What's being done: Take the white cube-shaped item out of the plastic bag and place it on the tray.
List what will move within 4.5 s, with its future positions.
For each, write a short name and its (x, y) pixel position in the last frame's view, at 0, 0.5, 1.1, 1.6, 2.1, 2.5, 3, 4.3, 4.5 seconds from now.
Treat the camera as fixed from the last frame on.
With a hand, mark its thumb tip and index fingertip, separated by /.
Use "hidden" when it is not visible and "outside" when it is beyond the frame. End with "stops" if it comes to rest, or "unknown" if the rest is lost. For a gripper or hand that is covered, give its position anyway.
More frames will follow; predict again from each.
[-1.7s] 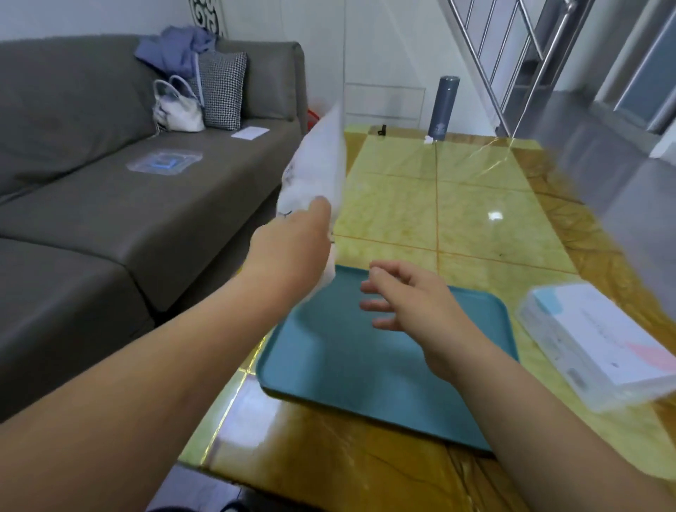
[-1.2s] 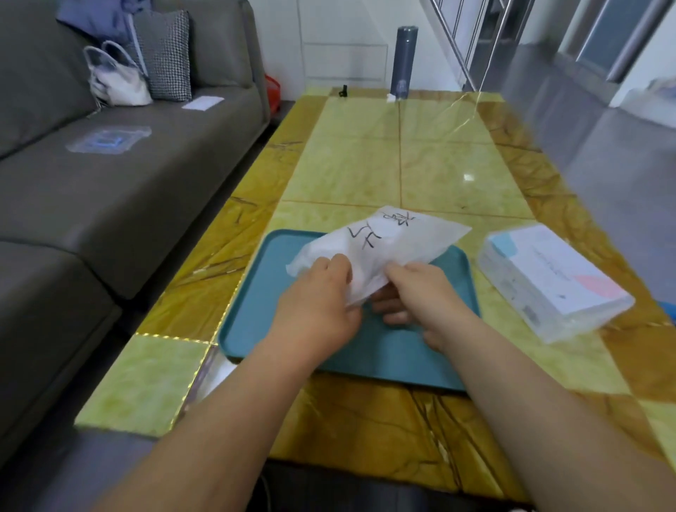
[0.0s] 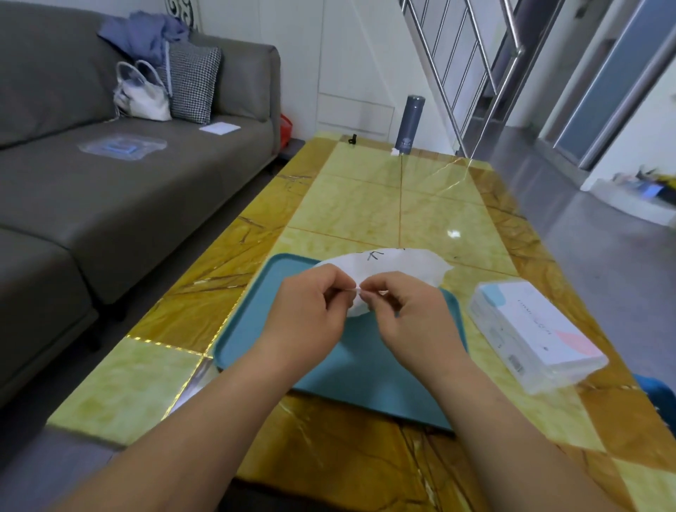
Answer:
translucent plastic zip bag: (382, 268) (386, 271) (357, 285) (337, 285) (334, 284) (370, 269) (409, 276) (398, 272) (387, 286)
pile of white cotton pads: hidden hidden hidden hidden hidden hidden hidden (354, 312) (303, 319)
left hand: (346, 292)/(354, 289) (361, 304)/(362, 286) (310, 283)/(315, 267) (322, 271)/(334, 268) (361, 301)/(343, 306) (371, 296)/(354, 256) (397, 295)/(394, 240) (357, 337)/(334, 275) (375, 299)/(374, 291)
right hand: (369, 292)/(363, 289) (379, 294)/(373, 293) (413, 283)/(407, 286) (433, 290)/(427, 287) (402, 305)/(396, 302) (413, 264)/(415, 258) (433, 247)/(436, 238) (432, 249)/(408, 260) (420, 258)/(395, 280)

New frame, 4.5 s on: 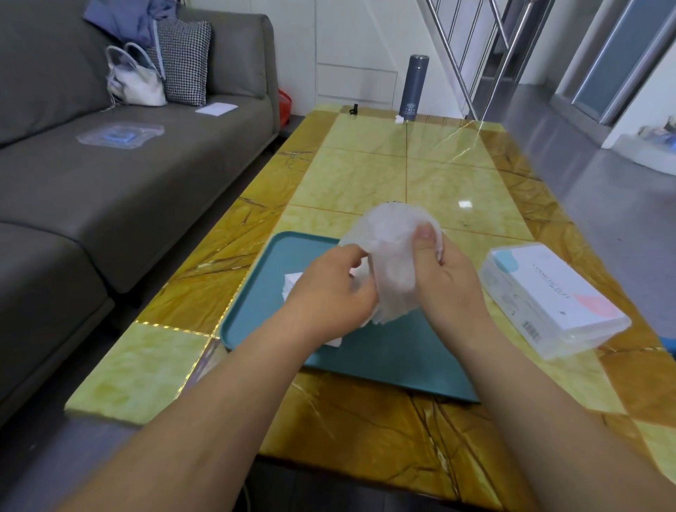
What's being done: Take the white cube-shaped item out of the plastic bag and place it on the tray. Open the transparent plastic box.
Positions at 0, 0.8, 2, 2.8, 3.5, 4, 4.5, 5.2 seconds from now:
translucent plastic zip bag: (391, 257) (399, 262) (458, 256) (465, 225) (487, 251) (471, 226) (331, 200) (326, 193)
pile of white cotton pads: (306, 296) (359, 294) (373, 279) stops
left hand: (379, 271)/(379, 263) (392, 286)/(404, 270) (413, 293)/(445, 251) (416, 278)/(437, 229) (422, 316)/(436, 275) (431, 270)/(457, 265) (337, 230)/(329, 236) (391, 226)/(375, 216)
right hand: (424, 224)/(399, 250) (429, 258)/(418, 244) (489, 220)/(474, 236) (487, 225)/(472, 211) (564, 202)/(530, 223) (544, 216)/(510, 205) (383, 228)/(372, 228) (423, 224)/(419, 223)

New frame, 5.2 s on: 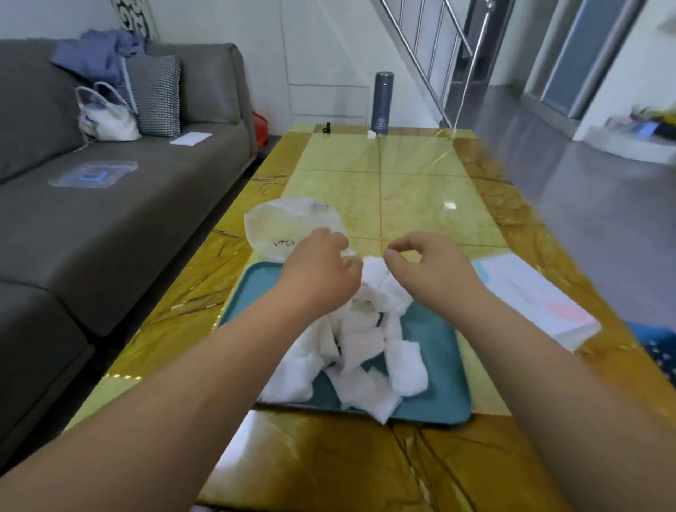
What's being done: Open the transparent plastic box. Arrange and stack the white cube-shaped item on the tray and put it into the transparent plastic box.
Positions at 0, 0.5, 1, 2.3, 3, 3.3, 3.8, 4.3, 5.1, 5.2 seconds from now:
transparent plastic box with hinged lid: (537, 303) (537, 297) (558, 326) (532, 336) (524, 336) (538, 328) (523, 332) (521, 325) stops
left hand: (358, 254)/(344, 243) (494, 348)/(486, 325) (513, 363)/(505, 290) (505, 349)/(481, 300) (522, 321)/(486, 293) (522, 321)/(488, 302) (495, 246)/(475, 286) (442, 304)/(434, 289) (367, 374)/(358, 346) (367, 366)/(357, 345)
right hand: (389, 251)/(386, 249) (491, 313)/(510, 279) (558, 364)/(521, 327) (526, 360)/(508, 307) (549, 328)/(527, 297) (531, 326)/(611, 274) (516, 382)/(540, 315) (483, 377)/(458, 330) (399, 359)/(392, 342) (395, 366)/(392, 330)

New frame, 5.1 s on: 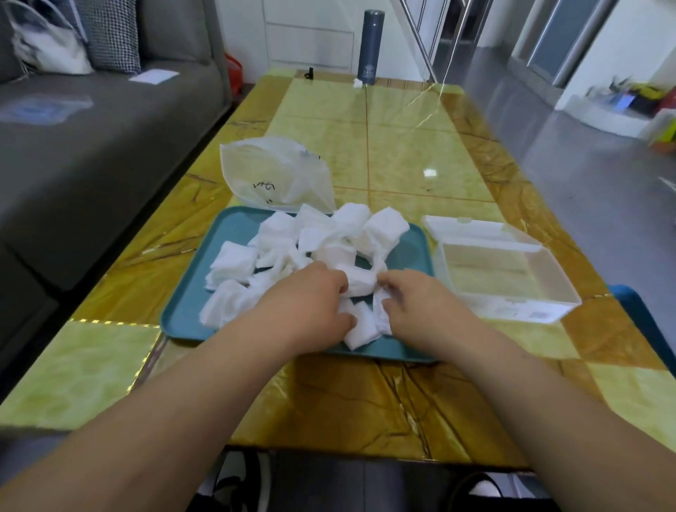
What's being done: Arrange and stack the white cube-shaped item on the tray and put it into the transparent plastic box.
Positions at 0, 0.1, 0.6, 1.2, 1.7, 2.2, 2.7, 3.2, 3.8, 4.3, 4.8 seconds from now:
white square stack of cotton pads: (382, 311) (388, 311) (403, 297) (394, 260) (425, 258) (412, 262) (415, 255) (413, 261) (409, 260) (411, 252) (413, 254)
left hand: (355, 315)/(345, 289) (355, 308)/(345, 288) (353, 311)/(364, 281) (379, 260)/(381, 252) (352, 232)/(354, 224) (386, 257)/(391, 251) (386, 255)/(388, 249) (387, 257)/(386, 247) (371, 263)/(384, 251) (370, 242)/(379, 245) (379, 250)/(395, 253)
right hand: (387, 301)/(380, 286) (382, 309)/(380, 275) (393, 285)/(403, 280) (404, 251)/(390, 237) (430, 247)/(415, 243) (422, 249)/(392, 243) (438, 227)/(397, 235) (433, 232)/(387, 245) (406, 266)/(388, 248) (414, 256)/(401, 239) (416, 254)/(400, 237)

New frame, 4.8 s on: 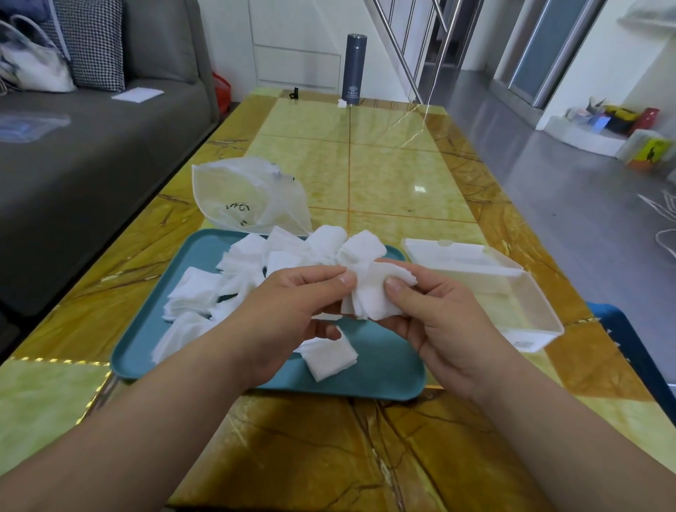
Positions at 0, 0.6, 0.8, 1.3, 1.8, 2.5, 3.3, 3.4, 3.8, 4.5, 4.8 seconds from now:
white square stack of cotton pads: (378, 290) (376, 290) (371, 288) (371, 292) (376, 336) (371, 332) (371, 323) (371, 329) (376, 331) (377, 320) (384, 312)
thin white cotton pad: (305, 338) (305, 338) (305, 338) (305, 338) (305, 338) (305, 338) (305, 338) (307, 338) (317, 338) (324, 316) (333, 298)
left hand: (348, 280)/(367, 284) (356, 287)/(360, 282) (355, 282)/(355, 281) (361, 289)/(346, 282) (372, 352)/(366, 347) (374, 348)/(361, 346) (314, 339)/(312, 329) (325, 352)/(318, 335) (333, 341)/(326, 314) (302, 282)/(311, 289) (325, 266)/(332, 270)
right hand: (389, 284)/(372, 265) (377, 291)/(368, 270) (378, 287)/(366, 269) (373, 307)/(369, 277) (392, 338)/(390, 312) (391, 346)/(390, 291) (376, 332)/(382, 326) (374, 336)/(375, 325) (382, 329)/(377, 328) (385, 321)/(376, 317) (387, 314)/(379, 305)

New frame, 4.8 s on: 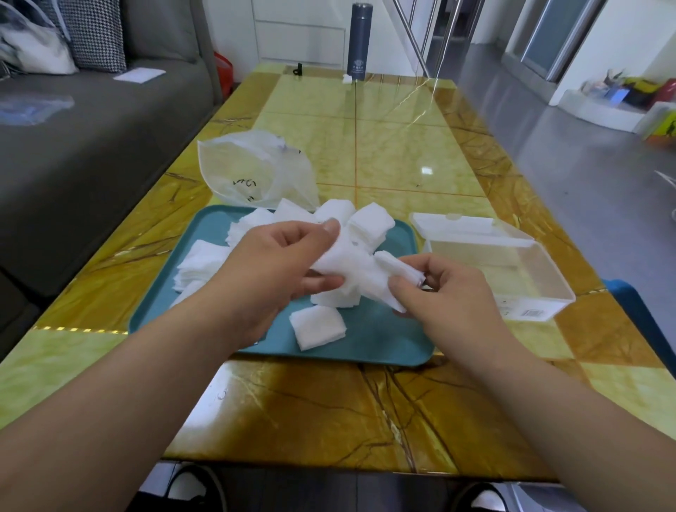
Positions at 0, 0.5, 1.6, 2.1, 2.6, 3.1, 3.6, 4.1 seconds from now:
white square stack of cotton pads: (393, 279) (380, 277) (375, 273) (386, 273) (379, 278) (375, 279) (376, 280) (374, 309)
thin white cotton pad: (343, 257) (374, 272) (371, 267) (355, 243) (374, 268) (372, 270) (374, 276) (374, 306)
left hand: (334, 232)/(341, 237) (365, 271)/(362, 266) (362, 260)/(357, 257) (337, 236)/(341, 236) (356, 261)/(357, 258) (368, 272)/(355, 256) (367, 276)/(365, 250) (371, 321)/(361, 313)
right hand: (396, 280)/(388, 271) (381, 277)/(376, 260) (389, 275)/(379, 253) (403, 268)/(392, 255) (395, 271)/(378, 256) (391, 277)/(375, 257) (388, 299)/(378, 263) (393, 313)/(372, 283)

